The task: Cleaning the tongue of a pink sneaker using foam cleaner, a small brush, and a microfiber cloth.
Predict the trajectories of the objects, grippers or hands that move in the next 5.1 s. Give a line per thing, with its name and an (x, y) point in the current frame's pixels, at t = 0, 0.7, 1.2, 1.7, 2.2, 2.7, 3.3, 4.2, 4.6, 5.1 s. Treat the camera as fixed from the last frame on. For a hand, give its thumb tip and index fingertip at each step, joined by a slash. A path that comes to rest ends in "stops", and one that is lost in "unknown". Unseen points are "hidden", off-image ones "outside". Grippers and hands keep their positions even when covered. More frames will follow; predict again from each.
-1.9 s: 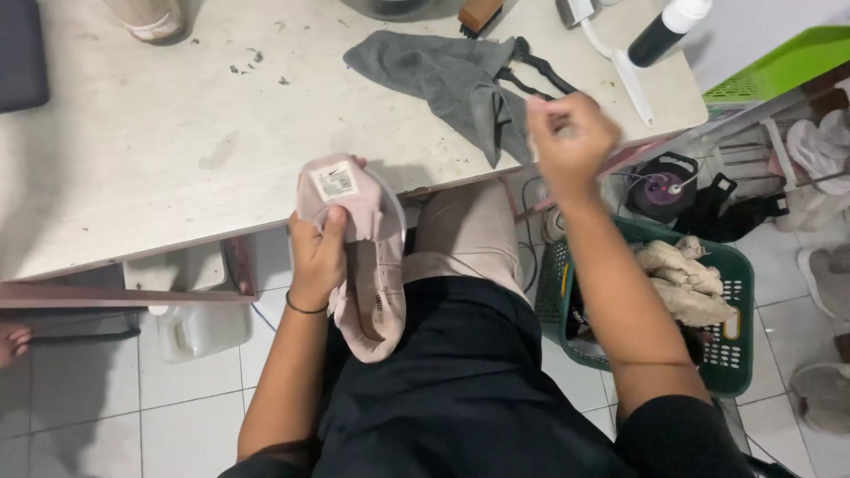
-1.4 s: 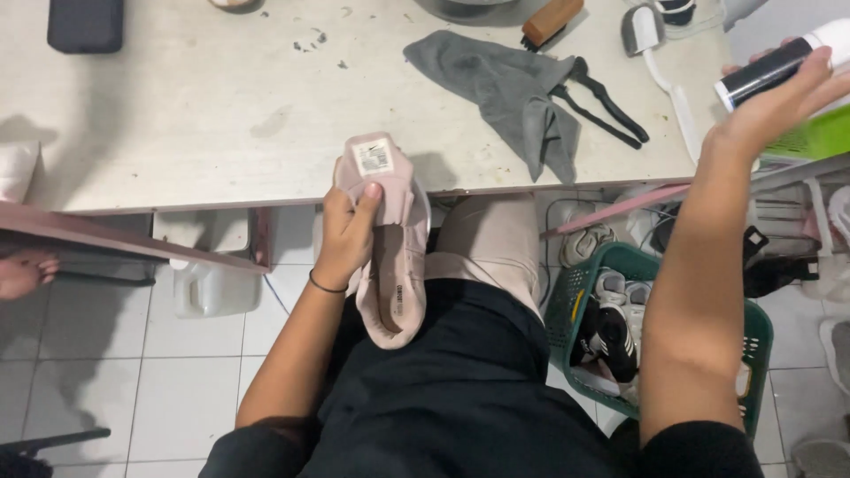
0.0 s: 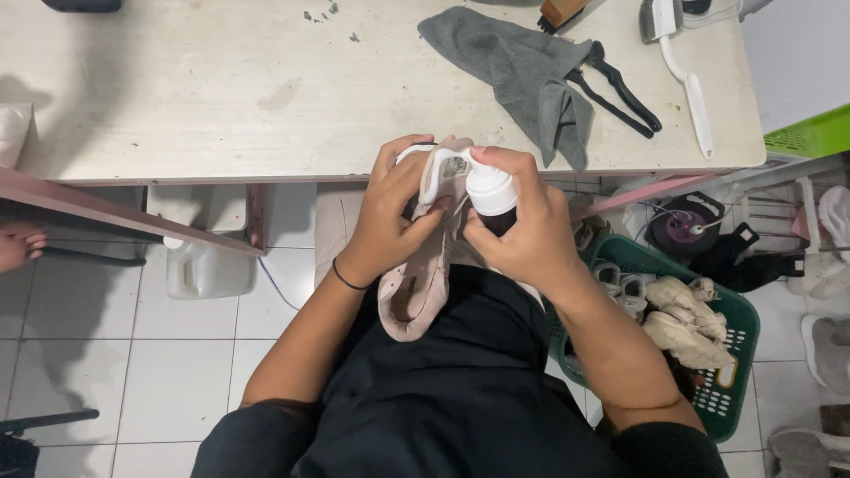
pink sneaker: (422, 246) (422, 243) (427, 221) (425, 211) (428, 271) (424, 252) (420, 252) (413, 258) (418, 249) (421, 234)
black and white foam pump bottle: (493, 197) (589, 173) (784, 82) (765, 89) stops
left hand: (456, 196)/(459, 153) (449, 201)/(443, 163) (444, 179)/(442, 159) (438, 151)/(440, 140) (429, 199)/(424, 221) (428, 175)/(434, 196) (416, 180)/(428, 184) (410, 186)/(410, 186) (419, 165)/(434, 188) (416, 180)/(393, 202)
right hand: (475, 213)/(477, 152) (546, 184)/(634, 107) (775, 75)/outside (481, 213)/(479, 177) (435, 262)/(445, 237) (427, 241)/(428, 222) (632, 88)/(633, 69) (434, 335)/(447, 298) (436, 331)/(429, 288) (450, 312)/(447, 289)

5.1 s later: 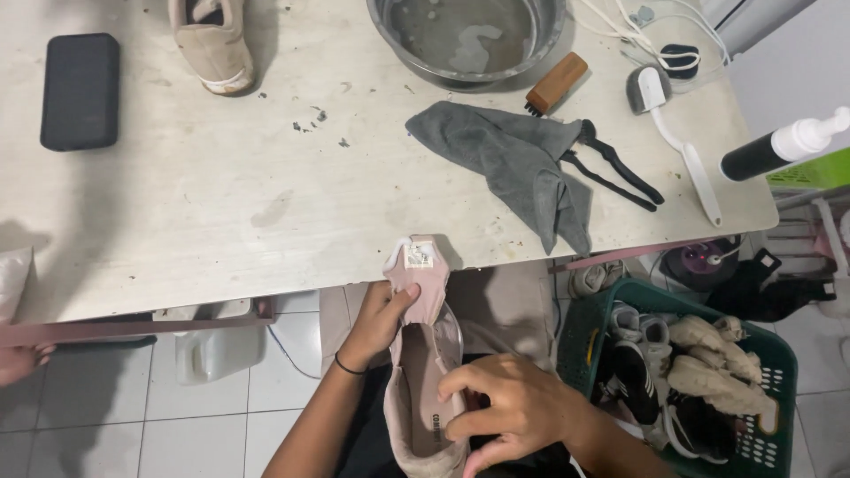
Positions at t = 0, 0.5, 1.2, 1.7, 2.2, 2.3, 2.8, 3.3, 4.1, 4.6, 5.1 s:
small thin black brush: (607, 183) (607, 183) (580, 58) (598, 49) (613, 41) (616, 39) (534, 151) (440, 229) (439, 241) (436, 231) (437, 246)
left hand: (416, 286)/(395, 310) (411, 273)/(397, 307) (412, 273)/(413, 304) (412, 284)/(418, 303) (414, 285)/(416, 272) (416, 280)/(392, 312) (414, 278)/(396, 309) (419, 279)/(390, 311) (418, 276)/(389, 310) (418, 279)/(385, 311) (416, 276)/(392, 306)
right hand: (460, 475)/(455, 436) (614, 178)/(616, 158) (584, 64)/(580, 50) unknown

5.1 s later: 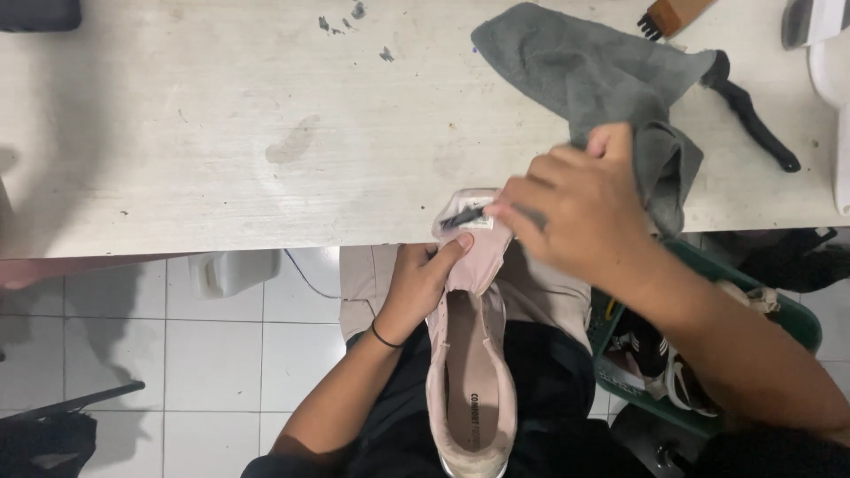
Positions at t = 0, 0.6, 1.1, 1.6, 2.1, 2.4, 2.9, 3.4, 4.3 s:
small thin black brush: (502, 208) (538, 211) (540, 221) (552, 203) (538, 185) (513, 208) (524, 205) (536, 200) (516, 191)
left hand: (466, 237)/(434, 270) (468, 238)/(434, 274) (466, 238)/(435, 275) (468, 237)/(433, 277) (466, 238)/(433, 274) (468, 237)/(439, 274) (477, 231)/(482, 214) (476, 230)/(446, 275) (475, 229)/(460, 266)
right hand: (483, 202)/(496, 196) (525, 207)/(530, 199) (527, 226)/(540, 214) (544, 199)/(550, 189) (527, 180)/(533, 174) (493, 206)/(514, 203) (506, 206)/(529, 207) (523, 197)/(534, 197) (498, 191)/(522, 199)

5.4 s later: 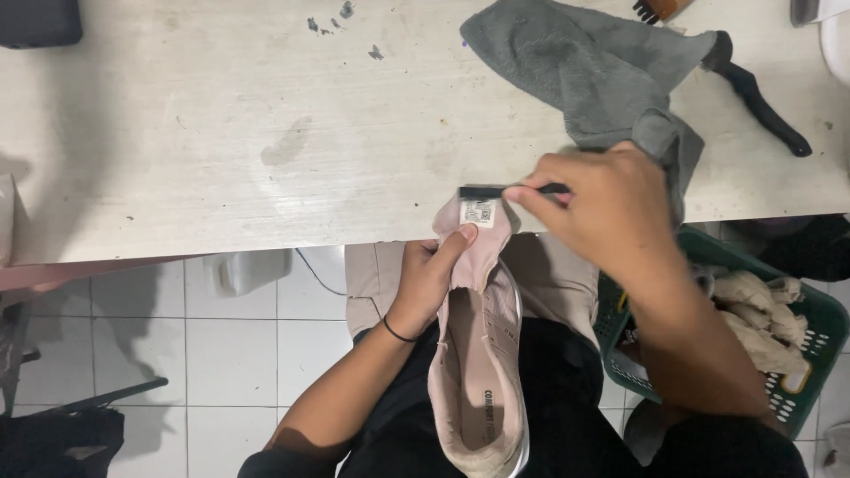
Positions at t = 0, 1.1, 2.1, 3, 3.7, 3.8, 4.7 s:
small thin black brush: (525, 191) (491, 220) (527, 201) (508, 197) (506, 203) (491, 226) (472, 205)
left hand: (471, 229)/(439, 271) (467, 232)/(471, 250) (471, 232)/(455, 267) (475, 233)/(449, 266) (476, 232)/(449, 268) (473, 235)/(442, 268) (475, 236)/(442, 261)
right hand: (505, 193)/(519, 188) (470, 223)/(486, 213) (508, 207)/(534, 205) (484, 201)/(515, 198) (482, 198)/(495, 185) (467, 230)/(484, 217) (448, 212)/(471, 201)

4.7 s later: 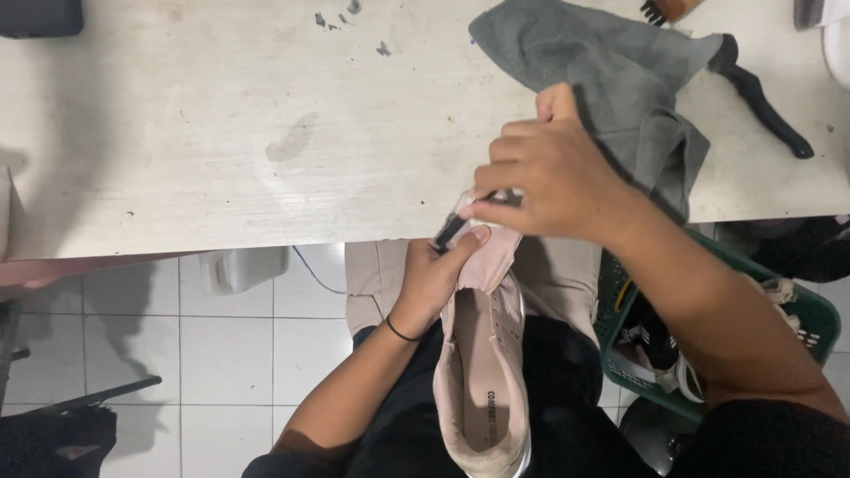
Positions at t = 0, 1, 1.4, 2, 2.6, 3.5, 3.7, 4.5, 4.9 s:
small thin black brush: (483, 203) (502, 168) (496, 190) (496, 200) (516, 168) (505, 173) (510, 170) (514, 188) (540, 179)
left hand: (483, 234)/(451, 259) (484, 231)/(489, 225) (484, 232)/(490, 237) (485, 235)/(453, 267) (486, 234)/(481, 254) (485, 237)/(463, 269) (487, 234)/(458, 268) (488, 231)/(486, 250) (491, 234)/(459, 269)
right hand: (460, 210)/(482, 199) (477, 175)/(510, 165) (470, 195)/(492, 190) (474, 203)/(492, 196) (490, 174)/(515, 164) (477, 184)/(500, 176) (480, 181)/(504, 174) (483, 189)/(506, 176) (511, 179)/(552, 179)

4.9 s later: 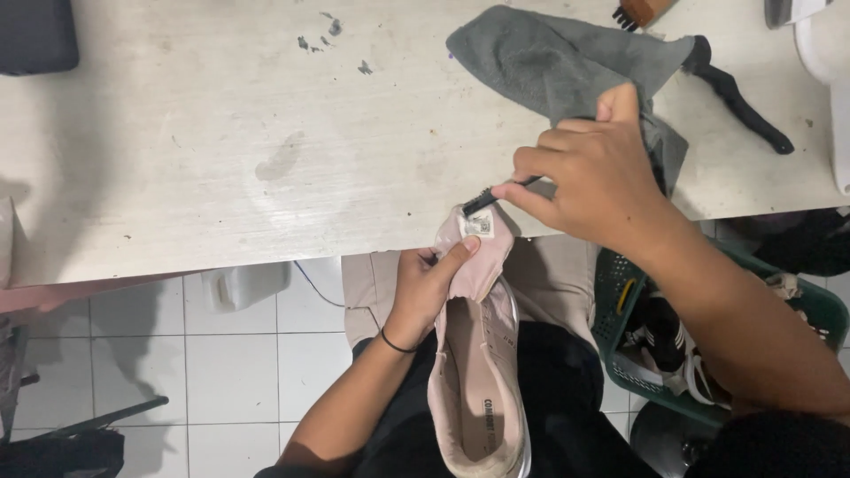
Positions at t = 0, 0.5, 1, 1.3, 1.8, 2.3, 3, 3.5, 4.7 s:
small thin black brush: (518, 185) (527, 183) (532, 196) (538, 194) (548, 199) (548, 201) (511, 197) (522, 195) (613, 141)
left hand: (475, 240)/(445, 277) (472, 238)/(477, 246) (472, 238)/(464, 264) (473, 238)/(479, 242) (474, 239)/(473, 259) (477, 240)/(472, 244) (476, 239)/(468, 237) (484, 233)/(477, 229) (476, 241)/(479, 242)
right hand: (489, 186)/(530, 184) (497, 188)/(530, 189) (503, 198)/(535, 196) (510, 195)/(542, 195) (522, 197)/(556, 201) (528, 205)/(552, 201) (489, 202)/(512, 197) (494, 202)/(518, 197) (573, 151)/(648, 140)

